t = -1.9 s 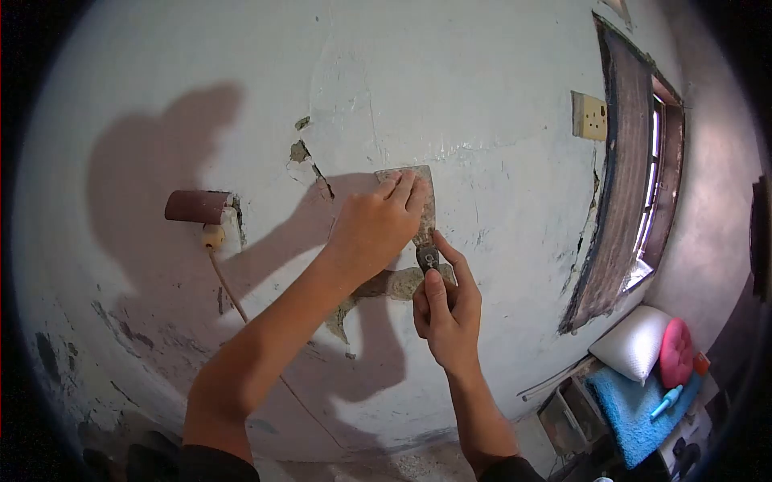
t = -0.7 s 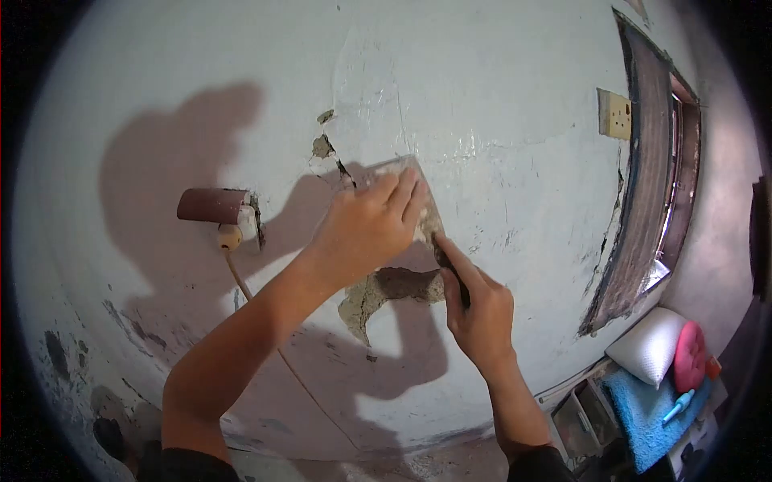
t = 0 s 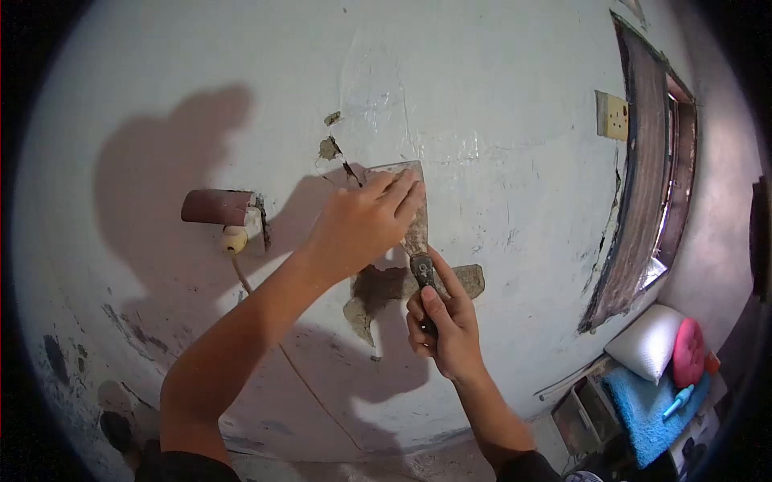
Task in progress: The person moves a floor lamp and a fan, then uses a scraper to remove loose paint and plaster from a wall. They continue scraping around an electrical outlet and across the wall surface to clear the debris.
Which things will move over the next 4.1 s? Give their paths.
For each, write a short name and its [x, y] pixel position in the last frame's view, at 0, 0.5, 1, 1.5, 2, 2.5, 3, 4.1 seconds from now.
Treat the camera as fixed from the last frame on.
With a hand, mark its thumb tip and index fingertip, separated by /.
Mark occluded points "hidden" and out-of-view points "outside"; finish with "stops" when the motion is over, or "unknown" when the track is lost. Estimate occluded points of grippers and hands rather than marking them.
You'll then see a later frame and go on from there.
metal scraper with black handle: [415, 241] [411, 217] [409, 205] [459, 317] [511, 452] hidden hidden [477, 343]
left hand: [390, 205]/[413, 182] [385, 188]/[412, 161] [388, 172]/[415, 142] [380, 214]/[412, 179] [439, 185]/[481, 163] [447, 87]/[476, 56] [409, 16]/outside [258, 14]/outside
right hand: [429, 284]/[433, 246] [423, 263]/[425, 224] [420, 249]/[425, 209] [463, 363]/[481, 325] [507, 467]/[517, 452] [493, 476]/[496, 463] [496, 476]/[503, 474] [473, 367]/[475, 338]

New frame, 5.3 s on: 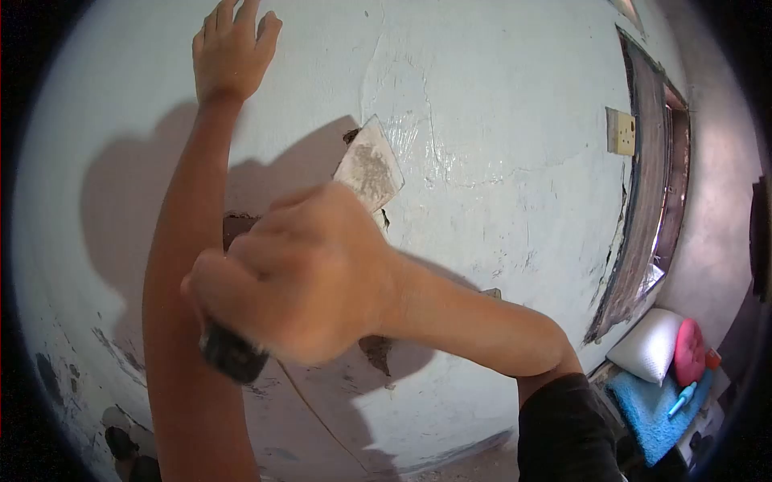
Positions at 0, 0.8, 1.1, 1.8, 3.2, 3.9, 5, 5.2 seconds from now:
metal scraper with black handle: [344, 207] [338, 194] [306, 216] [280, 265] hidden [536, 407] [408, 220] [421, 201]
right hand: [236, 276]/[254, 278] [278, 221]/[297, 220] [257, 248]/[279, 261] [241, 285]/[288, 319] unknown

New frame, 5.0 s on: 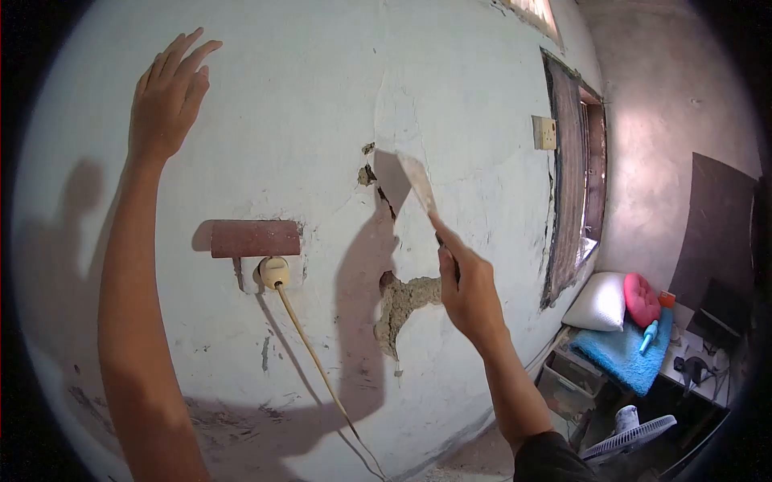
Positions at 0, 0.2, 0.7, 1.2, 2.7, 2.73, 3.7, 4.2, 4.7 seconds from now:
metal scraper with black handle: [431, 210] [437, 196] [476, 345] [511, 446] [424, 197] [426, 200] [417, 215] [435, 205] [429, 201]
left hand: [197, 70]/[212, 43] [198, 69]/[213, 42] [196, 69]/[208, 41] [200, 63]/[200, 33] [124, 138]/[118, 108] stops
right hand: [447, 245]/[443, 205] [448, 239]/[441, 199] [487, 377]/[494, 347] [518, 455]/[513, 450] [363, 224]/[397, 231] [366, 229]/[400, 237] [356, 214]/[374, 230] [392, 199]/[404, 222] [381, 209]/[398, 227]

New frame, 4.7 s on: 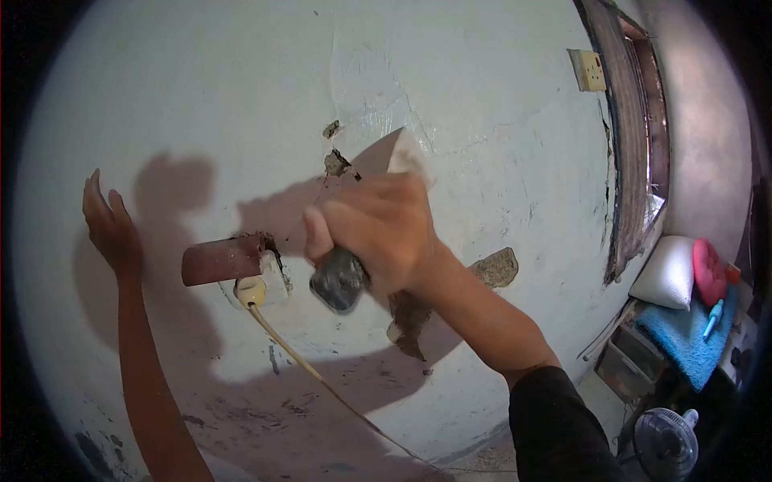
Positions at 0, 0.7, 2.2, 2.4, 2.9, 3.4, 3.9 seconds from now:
metal scraper with black handle: [388, 193] [390, 224] [386, 171] [388, 170] [371, 189] [366, 165] [364, 144]
right hand: [315, 219]/[343, 239] [321, 255]/[360, 278] [331, 228]/[364, 237] [329, 217]/[362, 233] [325, 210]/[364, 238] [336, 192]/[378, 222] [328, 168]/[373, 194]

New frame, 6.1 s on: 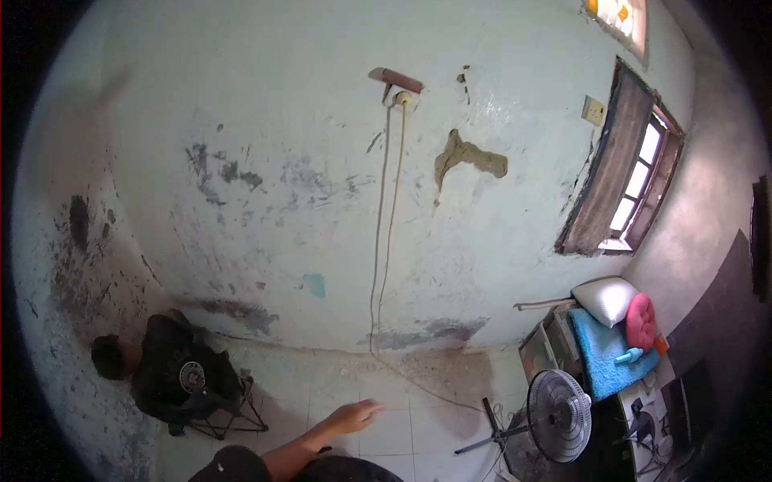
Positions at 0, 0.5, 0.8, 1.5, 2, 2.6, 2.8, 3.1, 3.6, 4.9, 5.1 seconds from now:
metal scraper with black handle: hidden [410, 399] [379, 381] [331, 176] [337, 168] [334, 171] [336, 167] [334, 155] [338, 174] [332, 167] [330, 167]
left hand: [385, 414]/[397, 403] [376, 373]/[381, 366] [361, 353]/[370, 359] [328, 159]/[333, 173] [330, 151]/[334, 163] [328, 152]/[329, 166] [328, 146]/[330, 160] [326, 138]/[330, 152] [331, 153]/[338, 165] [326, 146]/[330, 160] [325, 148]/[328, 162]
right hand: [437, 471]/[432, 475] [409, 430]/[410, 413] [377, 408]/[389, 395] [321, 192]/[340, 187] [327, 188]/[344, 182] [328, 191]/[345, 182] [330, 189]/[346, 181] [328, 176]/[345, 167] [332, 193]/[348, 186] [328, 188]/[337, 183] [326, 189]/[336, 184]

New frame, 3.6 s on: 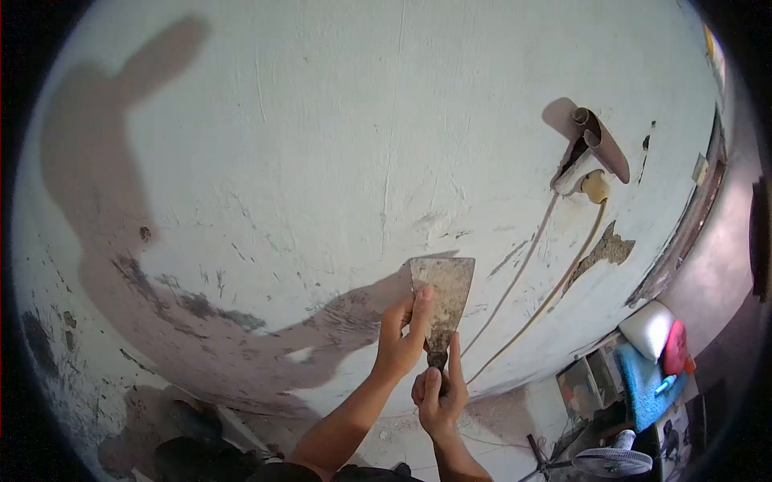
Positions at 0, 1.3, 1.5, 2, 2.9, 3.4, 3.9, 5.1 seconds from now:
metal scraper with black handle: [439, 328] [434, 327] [431, 329] [434, 320] [422, 335] [425, 326] [423, 310] [411, 323]
left hand: [427, 292]/[436, 306] [418, 284]/[426, 308] [417, 290]/[424, 318] [418, 284]/[419, 309] [412, 307]/[433, 316] [411, 297]/[433, 314] [405, 275]/[426, 294] [401, 289]/[415, 290]
right hand: [433, 367]/[453, 336] [432, 371]/[444, 351] [430, 374]/[442, 354] [427, 366]/[440, 344] [419, 379]/[431, 367] [421, 378]/[432, 366] [417, 365]/[429, 352] [420, 373]/[425, 359]

